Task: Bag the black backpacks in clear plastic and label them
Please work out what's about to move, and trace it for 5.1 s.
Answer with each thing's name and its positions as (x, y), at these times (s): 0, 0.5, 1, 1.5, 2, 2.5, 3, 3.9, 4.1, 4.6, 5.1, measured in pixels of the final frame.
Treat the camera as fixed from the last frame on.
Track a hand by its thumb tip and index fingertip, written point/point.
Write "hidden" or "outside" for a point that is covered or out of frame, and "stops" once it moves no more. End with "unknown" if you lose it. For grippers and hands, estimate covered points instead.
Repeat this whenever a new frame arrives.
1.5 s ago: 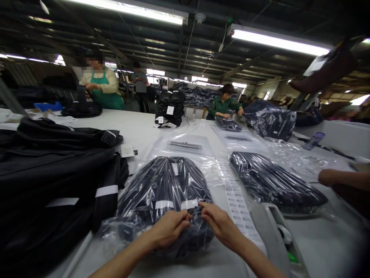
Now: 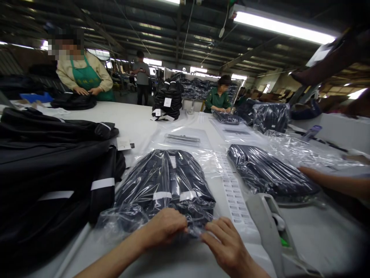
right hand: (207, 236)/(202, 239) (209, 233)/(201, 237) (200, 204)/(202, 212) (199, 203)/(201, 211) (197, 200)/(199, 209) (197, 199)/(198, 206) (196, 200)/(197, 207) (200, 190)/(202, 199) (201, 203)/(205, 207) (209, 197)/(203, 196) (250, 202)/(245, 195)

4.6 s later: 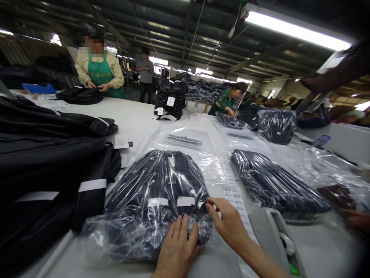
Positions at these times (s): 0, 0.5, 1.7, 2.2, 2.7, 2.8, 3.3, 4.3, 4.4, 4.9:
piece of clear tape: hidden hidden outside outside (242, 240) (234, 232) (192, 212) (188, 211) hidden hidden
left hand: (197, 246)/(196, 225) (190, 239)/(197, 224) (193, 239)/(198, 223) unknown
right hand: (209, 210)/(203, 208) (256, 221)/(250, 210) outside unknown

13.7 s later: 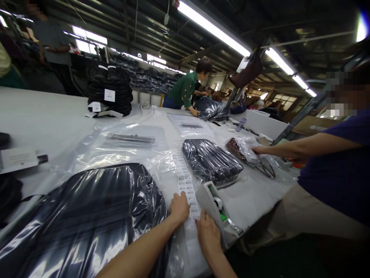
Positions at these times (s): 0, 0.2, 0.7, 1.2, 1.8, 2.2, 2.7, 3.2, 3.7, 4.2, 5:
small white barcode sticker: hidden hidden hidden hidden hidden hidden (190, 195) (191, 196) (192, 195) (179, 199) (101, 189)
left hand: (187, 206)/(184, 197) (184, 209)/(183, 196) (180, 199)/(179, 190) (189, 213)/(186, 192) (187, 200)/(188, 205) (187, 203)/(190, 202) (188, 200)/(187, 207) (190, 208)/(188, 204) (189, 216)/(189, 207) (151, 234)/(166, 222) (100, 224)/(110, 202)
right hand: (202, 219)/(201, 213) (199, 218)/(200, 216) (197, 206)/(201, 200) (193, 203)/(195, 194) (194, 202)/(193, 198) (194, 201)/(192, 201) (192, 196)/(190, 196) (196, 193)/(194, 195) (197, 190)/(195, 193) (185, 197)/(183, 197) (101, 187)/(106, 188)

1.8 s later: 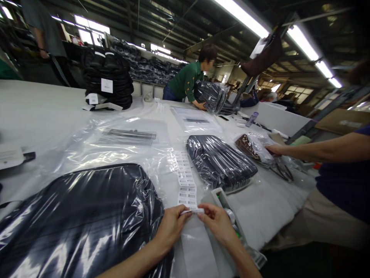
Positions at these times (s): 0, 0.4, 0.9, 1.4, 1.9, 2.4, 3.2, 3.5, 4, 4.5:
small white barcode sticker: hidden hidden (195, 206) (196, 207) (198, 209) (180, 219) (86, 198) (90, 199) (94, 199) hidden
left hand: (191, 213)/(193, 219) (191, 216)/(195, 214) (192, 212)/(191, 221) (195, 222)/(192, 216) (194, 231)/(193, 218) (142, 267)/(163, 248) (81, 244)/(96, 213) (81, 245)/(96, 213) unknown
right hand: (199, 215)/(198, 208) (199, 215)/(197, 213) (198, 208)/(195, 206) (202, 204)/(200, 205) (205, 204)/(201, 205) (189, 218)/(186, 215) (84, 195)/(93, 195) (90, 197)/(97, 197) (96, 196)/(99, 198) (97, 197)/(97, 199)

